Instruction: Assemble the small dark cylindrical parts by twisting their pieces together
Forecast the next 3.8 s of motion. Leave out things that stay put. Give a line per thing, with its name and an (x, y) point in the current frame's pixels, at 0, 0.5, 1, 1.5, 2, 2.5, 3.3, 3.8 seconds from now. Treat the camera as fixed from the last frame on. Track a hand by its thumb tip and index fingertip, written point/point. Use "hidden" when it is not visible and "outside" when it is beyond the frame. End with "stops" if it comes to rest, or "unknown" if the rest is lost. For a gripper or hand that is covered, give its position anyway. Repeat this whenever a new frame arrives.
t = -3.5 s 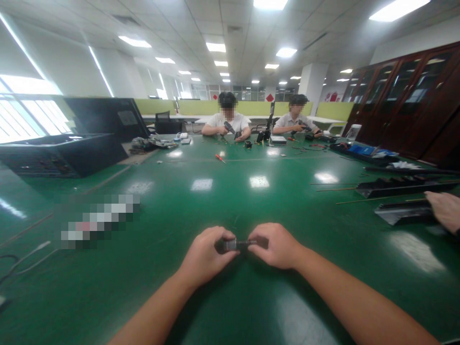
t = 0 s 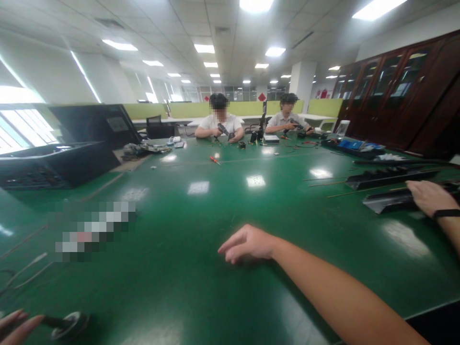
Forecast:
dark cylindrical part with silver collar: (68, 326) (132, 277) (167, 252) (224, 241) stops
right hand: (227, 260)/(219, 253) (228, 260)/(218, 250) (237, 254)/(235, 242) (240, 259)/(236, 241) (242, 246)/(241, 241) stops

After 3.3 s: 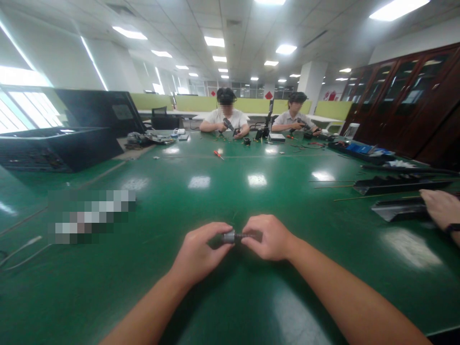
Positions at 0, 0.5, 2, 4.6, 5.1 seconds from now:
dark cylindrical part with silver collar: (227, 237) (227, 237) (222, 232) (64, 314) (114, 265)
right hand: (244, 242)/(244, 240) (244, 241)/(244, 240) (251, 235)/(252, 233) (239, 271)/(228, 256) (239, 270)/(228, 256)

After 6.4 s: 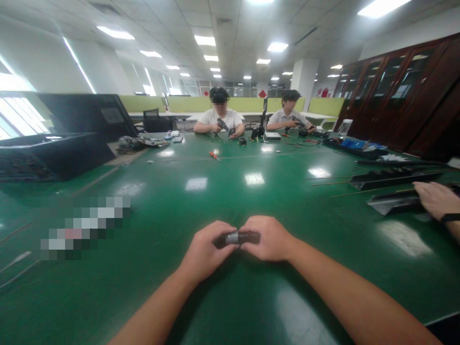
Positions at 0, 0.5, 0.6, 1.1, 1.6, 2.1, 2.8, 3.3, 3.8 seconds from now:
small dark cylindrical sleeve: (249, 237) (252, 236) (251, 236) (252, 237) (252, 235) (252, 234) (255, 231) (257, 228) (258, 225)
left hand: (235, 243)/(237, 234) (237, 243)/(239, 234) (236, 243)/(238, 234) (234, 244)/(237, 233) (234, 243)/(237, 232) (233, 241)/(234, 231) (232, 241)/(233, 230) (231, 239)/(231, 227) (229, 237)/(229, 226)
right hand: (244, 247)/(240, 238) (244, 242)/(240, 239) (244, 242)/(240, 239) (244, 243)/(240, 241) (243, 241)/(240, 239) (244, 240)/(242, 237) (247, 237)/(245, 235) (249, 234)/(248, 232) (251, 231)/(249, 229)

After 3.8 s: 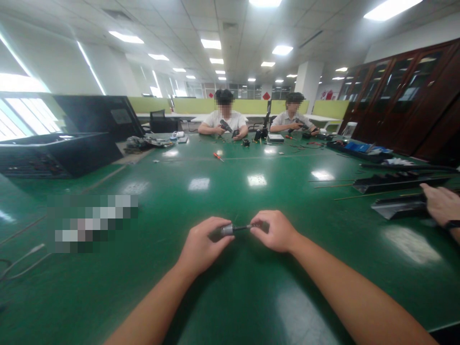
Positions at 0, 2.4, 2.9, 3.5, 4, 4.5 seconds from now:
dark cylindrical part with silver collar: (226, 230) (64, 318) (153, 261) (206, 227) (227, 234) (231, 236)
small dark cylindrical sleeve: (260, 225) hidden hidden hidden (251, 233) (252, 234)
right hand: (253, 231)/(251, 229) (242, 273)/(226, 249) (245, 271)/(228, 247) (248, 236)/(244, 223) (245, 245)/(240, 230) (243, 240)/(238, 238)

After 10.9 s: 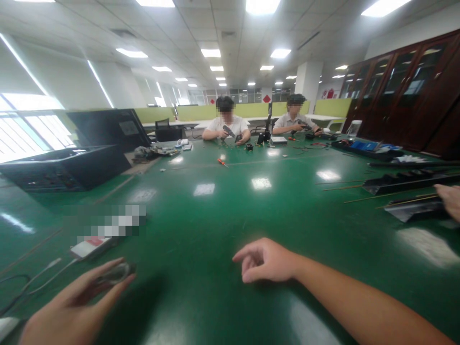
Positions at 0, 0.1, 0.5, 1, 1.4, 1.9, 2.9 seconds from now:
dark cylindrical part with silver collar: hidden (154, 246) (232, 252) (233, 258) (234, 259) (233, 259) (231, 257)
small dark cylindrical sleeve: hidden hidden (259, 248) (257, 256) stops
right hand: (242, 288)/(232, 264) (244, 277)/(235, 254) (256, 260)/(249, 243) (249, 271)/(246, 254) (248, 266)/(245, 261) (248, 265)/(247, 265) (249, 263)/(247, 256)

